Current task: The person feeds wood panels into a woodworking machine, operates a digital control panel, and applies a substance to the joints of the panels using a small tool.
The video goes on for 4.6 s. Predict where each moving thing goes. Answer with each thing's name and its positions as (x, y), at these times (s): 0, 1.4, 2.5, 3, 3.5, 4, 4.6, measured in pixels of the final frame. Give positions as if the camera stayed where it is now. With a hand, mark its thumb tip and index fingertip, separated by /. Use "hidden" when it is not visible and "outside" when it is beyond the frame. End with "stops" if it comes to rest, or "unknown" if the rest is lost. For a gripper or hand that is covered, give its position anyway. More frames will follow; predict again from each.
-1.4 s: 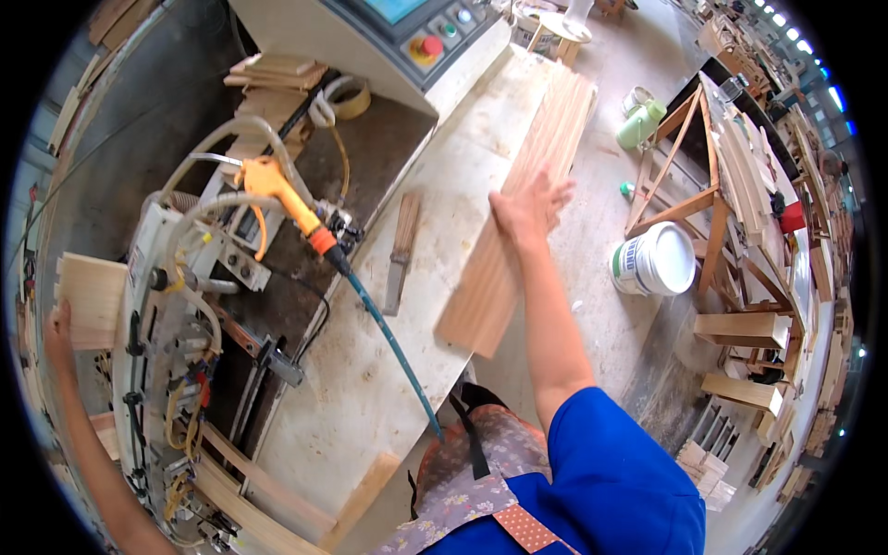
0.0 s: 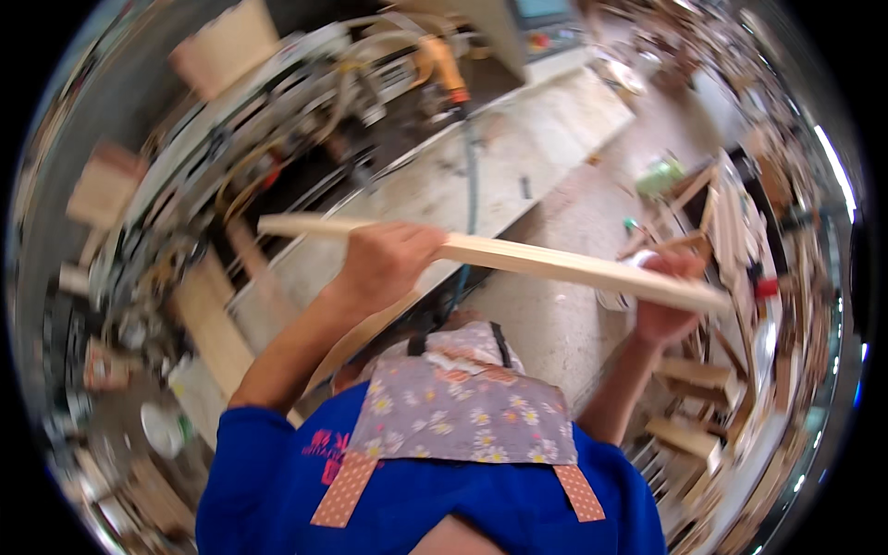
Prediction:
long pale wood panel: (499, 255) (394, 265) (387, 253) (382, 250) stops
short pinkish wood strip: (258, 271) (258, 271) (258, 271) (279, 273) (313, 229) (307, 218) (306, 222)
left hand: (433, 250)/(437, 241) (392, 235)/(360, 200) (379, 228)/(354, 197) (304, 284)/(285, 263) (335, 233)/(304, 211) (338, 263)/(313, 221) (355, 268)/(346, 263)
right hand: (706, 307)/(701, 262) (466, 304)/(473, 321) (407, 313)/(410, 267) stops

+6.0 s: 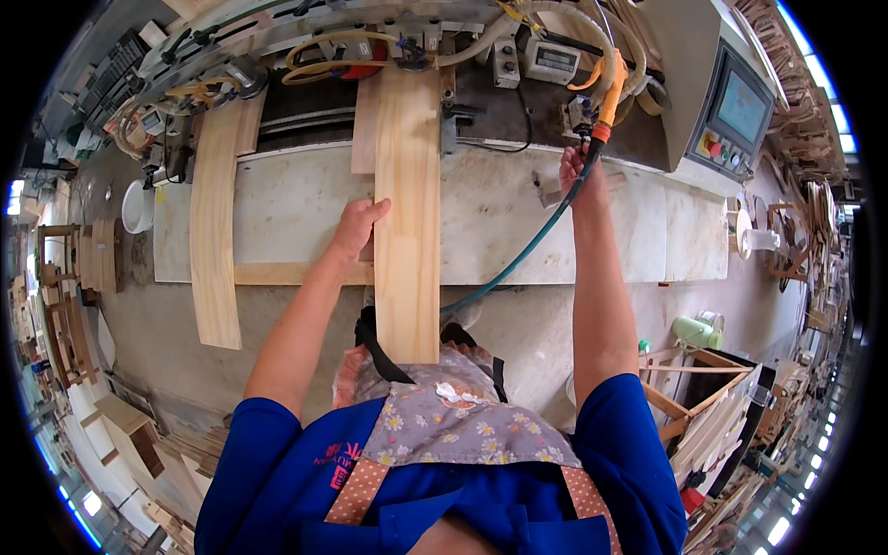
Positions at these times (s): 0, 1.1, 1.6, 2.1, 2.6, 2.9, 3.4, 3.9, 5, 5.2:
left hand: (390, 199)/(393, 215) (336, 243)/(325, 214) (333, 236)/(321, 204) (341, 223)/(333, 190) (351, 227)/(344, 193) (355, 222)/(345, 191) stops
right hand: (588, 143)/(577, 148) (697, 126)/(707, 143) (636, 202)/(659, 201) (583, 224)/(617, 228) (595, 230)/(622, 231) stops

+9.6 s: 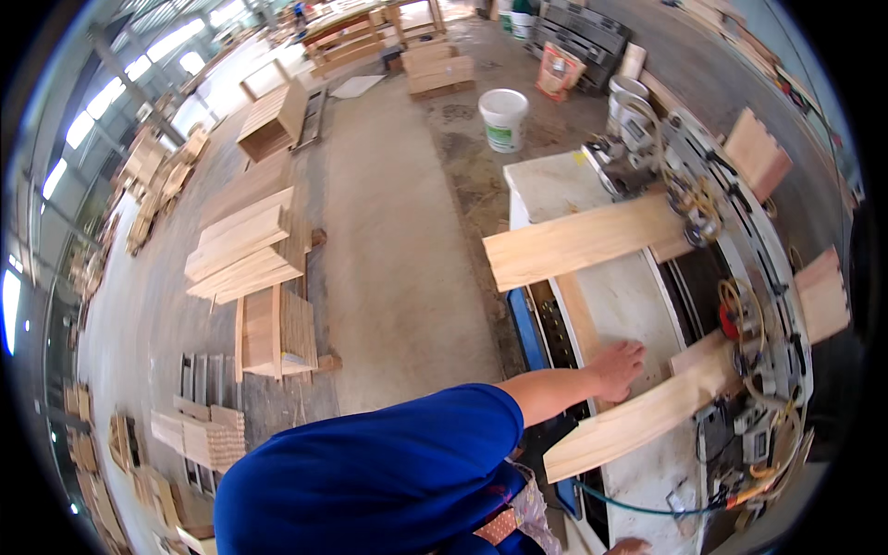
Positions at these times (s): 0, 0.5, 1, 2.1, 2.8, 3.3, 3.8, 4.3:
left hand: (624, 390)/(632, 367) (628, 388)/(637, 366) (624, 386)/(632, 366) (612, 367)/(614, 355) (610, 361)/(610, 351) (609, 359)/(610, 352) (608, 355)/(608, 347) (613, 348)/(608, 338)

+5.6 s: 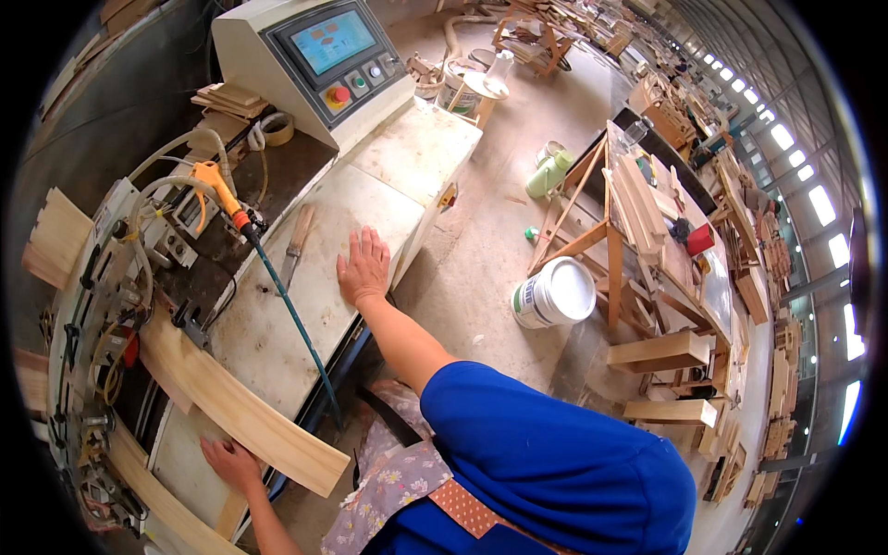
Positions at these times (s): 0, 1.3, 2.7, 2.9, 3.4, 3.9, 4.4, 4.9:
left hand: (229, 439)/(228, 451) (228, 441)/(227, 453) (308, 320)/(274, 310) (309, 323)/(275, 312) (314, 320)/(277, 311) stops
right hand: (340, 259)/(355, 231) (339, 261)/(354, 233) (444, 133)/(456, 133) (447, 133)/(459, 133) stops

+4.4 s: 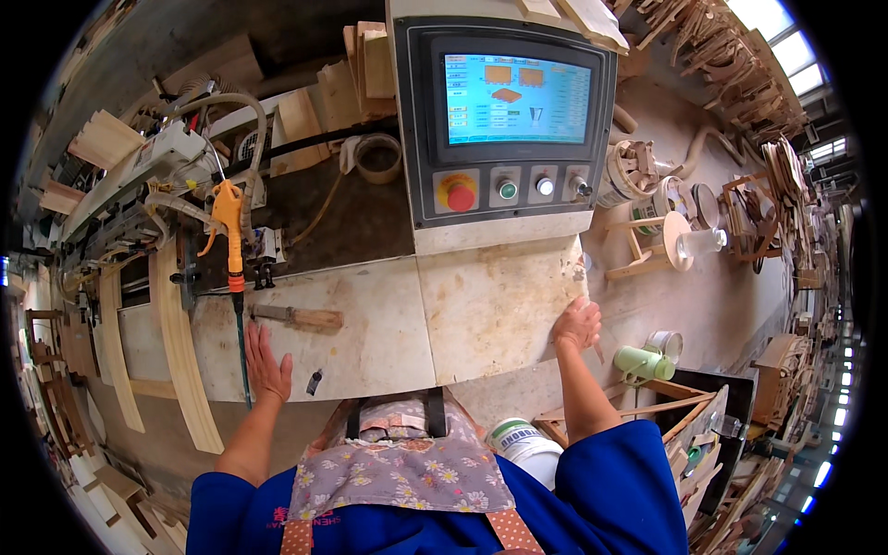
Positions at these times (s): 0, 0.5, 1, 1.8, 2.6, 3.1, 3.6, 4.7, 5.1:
left hand: (286, 356)/(263, 326) (286, 354)/(262, 325) (285, 356)/(262, 325) (286, 360)/(262, 327) (307, 345)/(276, 322) (242, 473)/(235, 453) unknown
right hand: (580, 298)/(586, 308) (579, 297)/(585, 307) (579, 298)/(584, 308) (581, 302)/(587, 310) (578, 297)/(600, 295) (362, 359)/(371, 312) (367, 332)/(371, 277) (324, 293)/(318, 247) (394, 288)/(390, 244)

